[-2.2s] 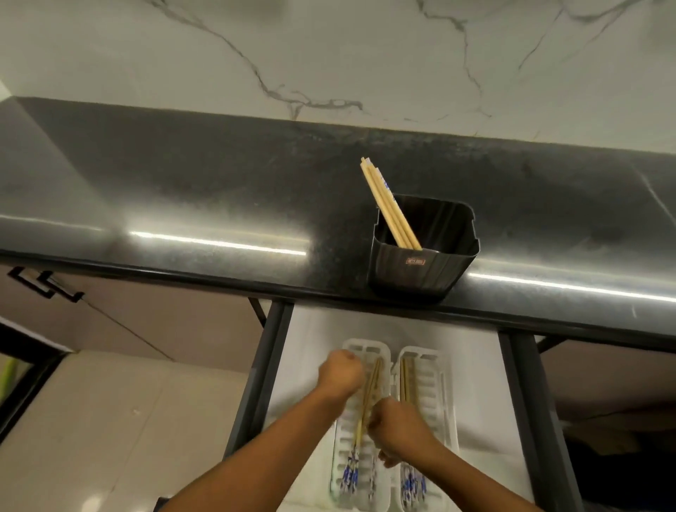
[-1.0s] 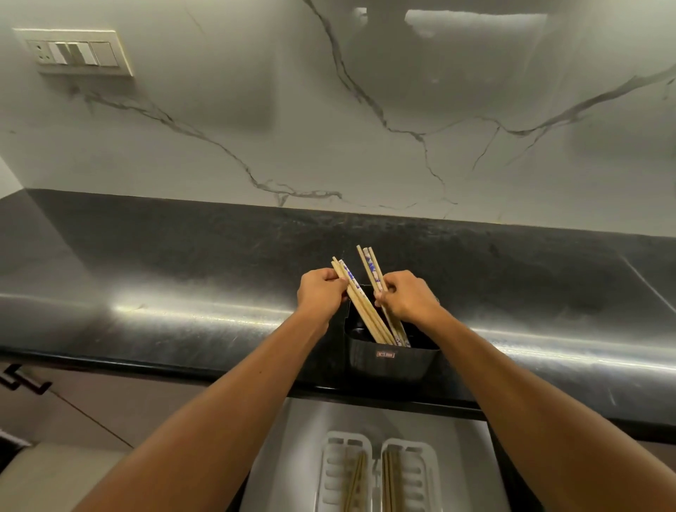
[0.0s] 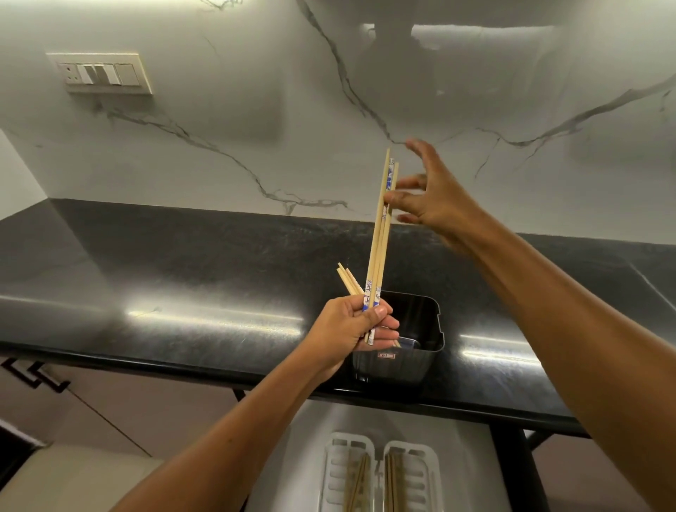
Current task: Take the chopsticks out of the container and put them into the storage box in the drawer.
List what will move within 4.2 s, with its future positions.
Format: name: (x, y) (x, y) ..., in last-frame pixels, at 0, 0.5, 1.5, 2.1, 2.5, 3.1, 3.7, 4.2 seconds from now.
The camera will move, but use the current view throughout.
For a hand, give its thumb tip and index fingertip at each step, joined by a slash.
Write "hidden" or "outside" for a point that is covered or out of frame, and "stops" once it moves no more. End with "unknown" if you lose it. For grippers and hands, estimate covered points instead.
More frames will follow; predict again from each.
bunch of wooden chopsticks with blue patterned ends: (379, 245) (376, 254) (366, 247) (314, 221) (338, 208) (343, 234) (311, 287) (311, 298)
left hand: (384, 308)/(393, 312) (373, 311)/(381, 314) (360, 309)/(380, 309) (334, 261)/(352, 262) (345, 256)/(359, 253) (335, 284)/(348, 289) (313, 319)/(315, 328) (315, 336)/(321, 347)
right hand: (386, 198)/(400, 146) (397, 206)/(388, 192) (382, 166)/(383, 163) (396, 228)/(405, 226) (351, 300)/(355, 303) (325, 221)/(326, 226) (296, 284)/(297, 290) (301, 291)/(306, 304)

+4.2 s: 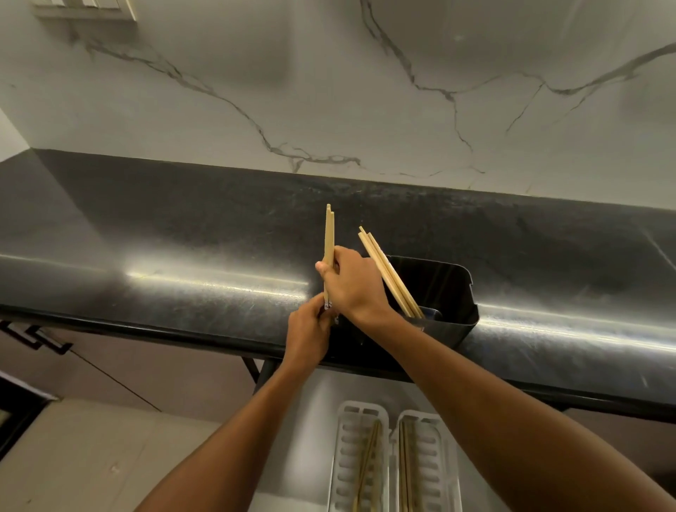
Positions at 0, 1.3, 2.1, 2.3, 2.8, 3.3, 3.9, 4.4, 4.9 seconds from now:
bunch of wooden chopsticks with blue patterned ends: (328, 264) (366, 476) (353, 489) hidden hidden hidden hidden hidden hidden
bunch of wooden chopsticks with blue patterned ends: hidden hidden hidden hidden (394, 277) (408, 264) (430, 184) (413, 219) (342, 214)
left hand: (332, 305)/(339, 317) outside (352, 498)/(350, 505) (344, 408)/(349, 417) (346, 260)/(359, 260) (347, 255)/(359, 255) (421, 241)/(436, 246) (415, 275)/(422, 282) (361, 257)/(376, 261)
right hand: (319, 257)/(325, 271) (367, 474)/(364, 479) (361, 460)/(362, 474) (364, 390)/(365, 406) (395, 273)/(402, 269) (402, 272)/(401, 277) (416, 162)/(416, 163) (434, 158)/(433, 159) (533, 90)/(569, 68)

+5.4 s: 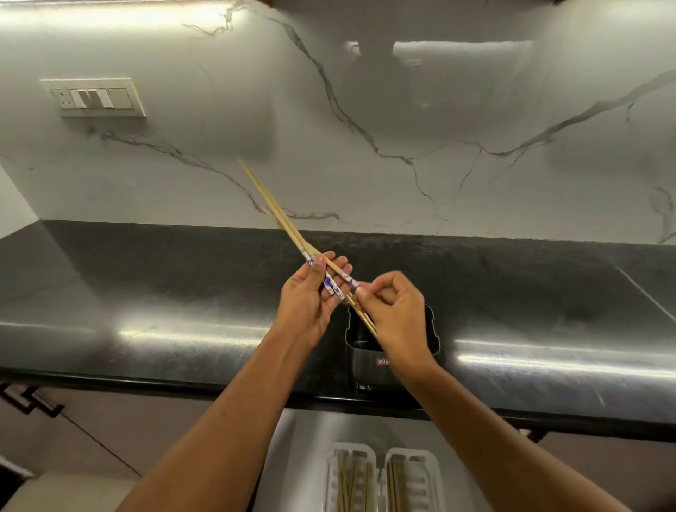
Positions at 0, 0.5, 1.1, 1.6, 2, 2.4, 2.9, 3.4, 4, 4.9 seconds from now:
bunch of wooden chopsticks with blue patterned ends: (297, 236) (354, 244) (306, 306) (306, 314) (305, 316) (307, 322) (315, 398) outside outside hidden
left hand: (320, 258)/(336, 255) (347, 288)/(356, 294) (310, 350)/(312, 359) (315, 349)/(321, 348) (313, 346)/(318, 355) (311, 351)/(315, 362) (325, 450)/(331, 450) outside outside (323, 300)/(331, 288)
right hand: (359, 291)/(365, 288) (340, 249)/(341, 241) (296, 303)/(299, 312) (295, 308)/(298, 319) (293, 307)/(295, 322) (298, 317)/(298, 331) (302, 397)/(304, 405) (356, 503)/outside (356, 510)/outside (364, 326)/(364, 328)

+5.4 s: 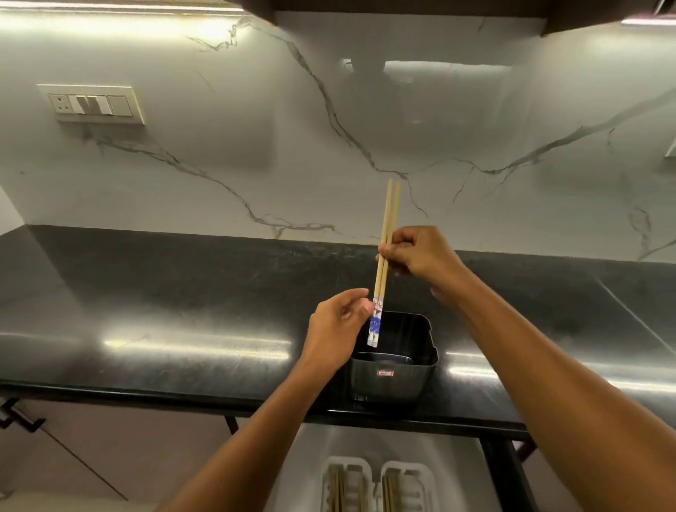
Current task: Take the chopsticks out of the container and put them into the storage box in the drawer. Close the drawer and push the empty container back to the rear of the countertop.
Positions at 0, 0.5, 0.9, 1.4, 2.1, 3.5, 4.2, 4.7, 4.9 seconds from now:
pair of wooden chopsticks with blue patterned ends: (383, 263) (376, 287) (429, 305) (474, 338) (456, 344) outside hidden hidden hidden
white-lined kitchen drawer with black handle: (377, 473) (377, 473) (377, 473) (377, 473) (377, 473) (377, 473) outside outside outside
left hand: (369, 302)/(374, 292) (377, 335)/(383, 332) (422, 344)/(430, 336) (470, 373)/(480, 386) (449, 375)/(453, 373) outside outside outside outside
right hand: (381, 249)/(380, 252) (372, 278)/(364, 277) (421, 317)/(415, 315) (466, 344)/(468, 345) (448, 358)/(447, 358) outside outside outside outside

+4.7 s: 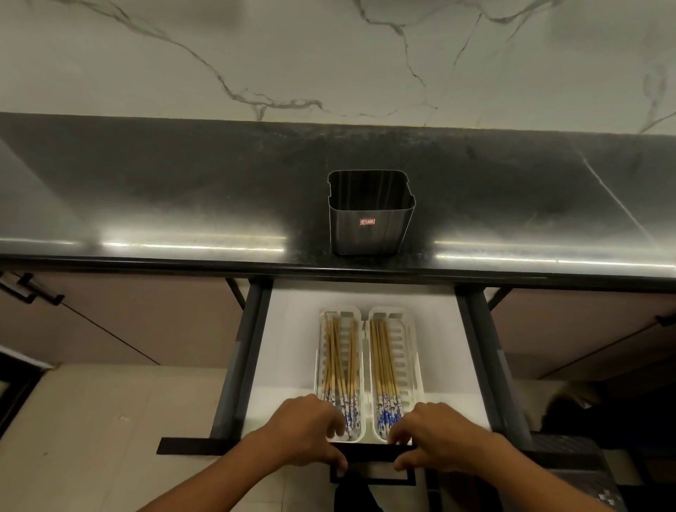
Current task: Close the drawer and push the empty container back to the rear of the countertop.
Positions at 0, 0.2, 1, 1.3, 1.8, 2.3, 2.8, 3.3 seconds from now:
black plastic container: (370, 212) (370, 212) (370, 212) (370, 212) (370, 212) (370, 210) (370, 136) (366, 102)
white-lined kitchen drawer with black handle: (365, 372) (365, 352) (368, 289) (367, 285) (366, 284) (365, 277) hidden hidden
left hand: (351, 464)/(342, 430) (350, 423)/(342, 388) (324, 295)/(324, 261) (320, 285)/(323, 259) (330, 289)/(325, 259) (331, 208)/(348, 197) (333, 125)/(355, 118) (335, 87)/(360, 86)
right hand: (389, 461)/(385, 438) (387, 426)/(388, 409) (391, 292)/(409, 257) (397, 287)/(410, 263) (394, 288)/(409, 263) (420, 208)/(407, 200) (413, 130)/(397, 128) (396, 95)/(391, 97)

